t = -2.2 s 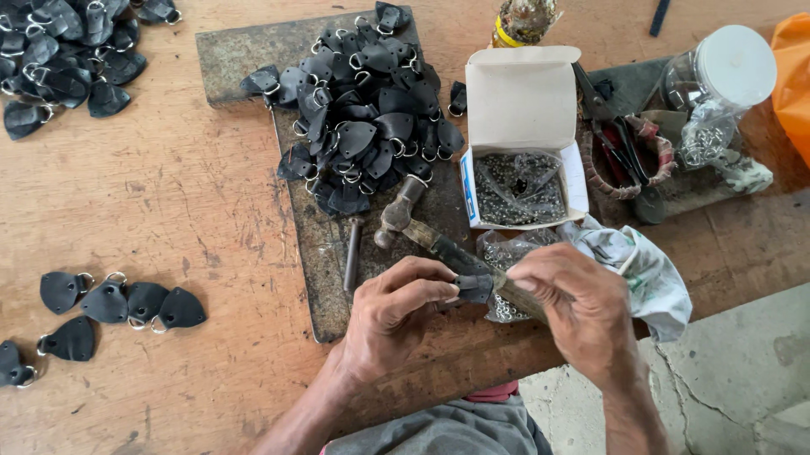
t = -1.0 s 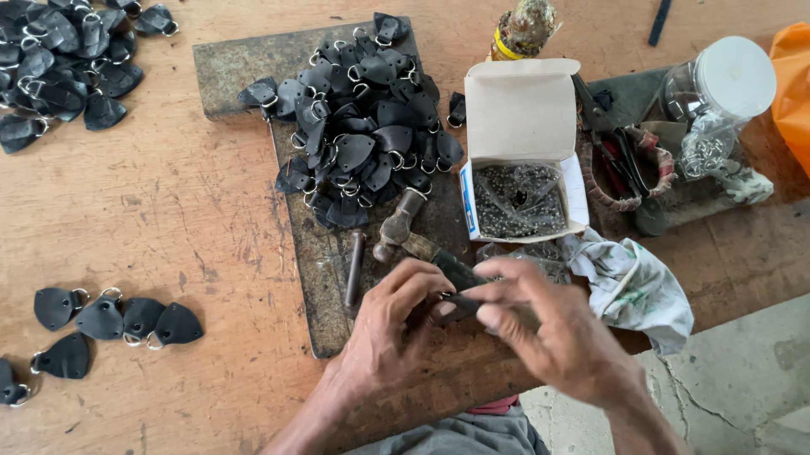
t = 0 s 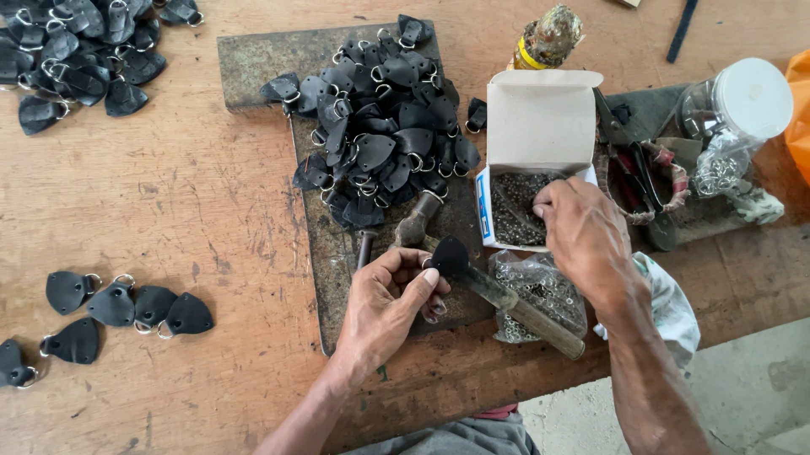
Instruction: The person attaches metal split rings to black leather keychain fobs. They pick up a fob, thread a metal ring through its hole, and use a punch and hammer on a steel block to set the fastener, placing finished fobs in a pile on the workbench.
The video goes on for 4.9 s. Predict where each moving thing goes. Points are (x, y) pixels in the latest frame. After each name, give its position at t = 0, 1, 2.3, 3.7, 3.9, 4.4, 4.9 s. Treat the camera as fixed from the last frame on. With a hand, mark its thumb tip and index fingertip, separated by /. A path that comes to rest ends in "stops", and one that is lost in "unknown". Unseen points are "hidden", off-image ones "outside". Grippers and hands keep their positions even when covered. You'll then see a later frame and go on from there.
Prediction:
black leather fob with ring: (449, 257) (448, 259) (453, 274) (409, 309) (411, 315) (410, 322) (406, 327)
steel punch rod: (364, 252) (364, 252) (364, 252) (389, 279) (387, 287) (392, 298) (402, 301)
left hand: (432, 272)/(437, 265) (442, 271)/(445, 267) (449, 288)/(438, 274) (406, 293)/(404, 276) (402, 301)/(398, 289) (406, 311)/(403, 299) (409, 312)/(401, 304)
right hand: (541, 207)/(545, 208) (469, 279)/(468, 267) (476, 283)/(484, 261) (426, 331)/(414, 321) (431, 333)/(414, 324) (430, 338)/(415, 331) (448, 284)/(457, 257)

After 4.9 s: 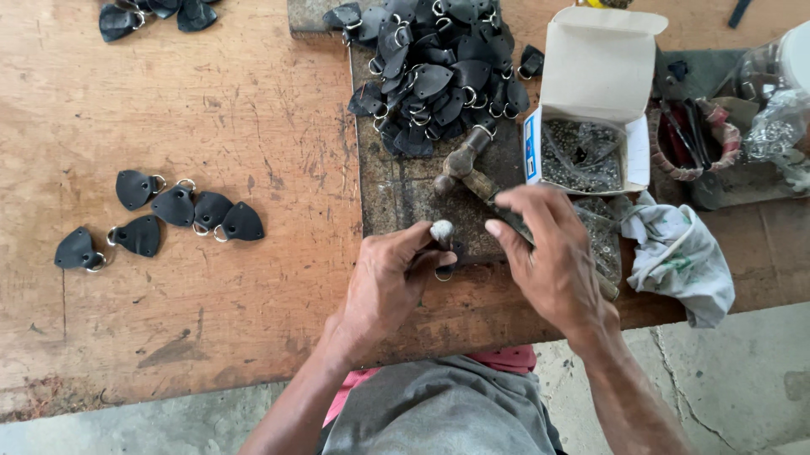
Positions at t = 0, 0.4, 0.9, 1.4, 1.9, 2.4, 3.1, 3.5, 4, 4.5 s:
black leather fob with ring: (445, 260) (445, 260) (445, 260) (445, 260) (445, 260) (464, 276) (466, 266) (472, 249) (291, 230) (265, 223)
steel punch rod: (443, 238) (454, 247) (464, 249) (439, 232) (415, 215) (441, 203) (436, 212) stops
ball-peen hammer: (509, 215) (531, 219) (607, 235) (546, 282) (525, 203) (525, 216) stops
left hand: (446, 254)/(438, 246) (434, 263)/(455, 234) (452, 257)/(460, 234) (452, 258)/(458, 240) (432, 228)/(427, 223) (432, 214)/(425, 199) (452, 244)/(462, 231) (457, 258)/(453, 244) (303, 241)/(285, 225) (309, 220)/(293, 184)
right hand: (484, 233)/(496, 207) (487, 197)/(501, 176) (620, 261)/(597, 256) (534, 303)/(543, 286) (497, 210)/(504, 162) (476, 278)/(467, 271) (482, 272)/(475, 263) (481, 261)/(483, 246) (439, 274)/(435, 261) (463, 260)/(462, 248)

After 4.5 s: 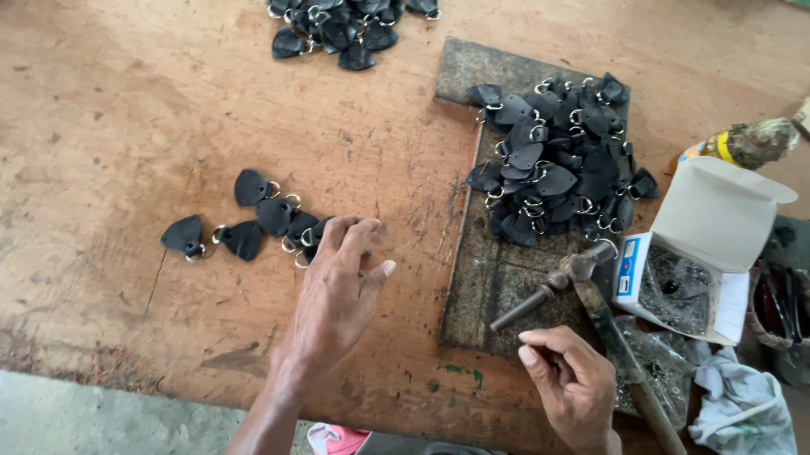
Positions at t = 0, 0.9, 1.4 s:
black leather fob with ring: (361, 262) (321, 237) (321, 237)
black leather fob with ring: (483, 177) (497, 206) (545, 321)
left hand: (396, 268)/(390, 229) (481, 211)/(485, 195) (531, 314)/(540, 295)
right hand: (522, 348)/(524, 336) (512, 337)/(516, 318) (550, 341)/(552, 334)

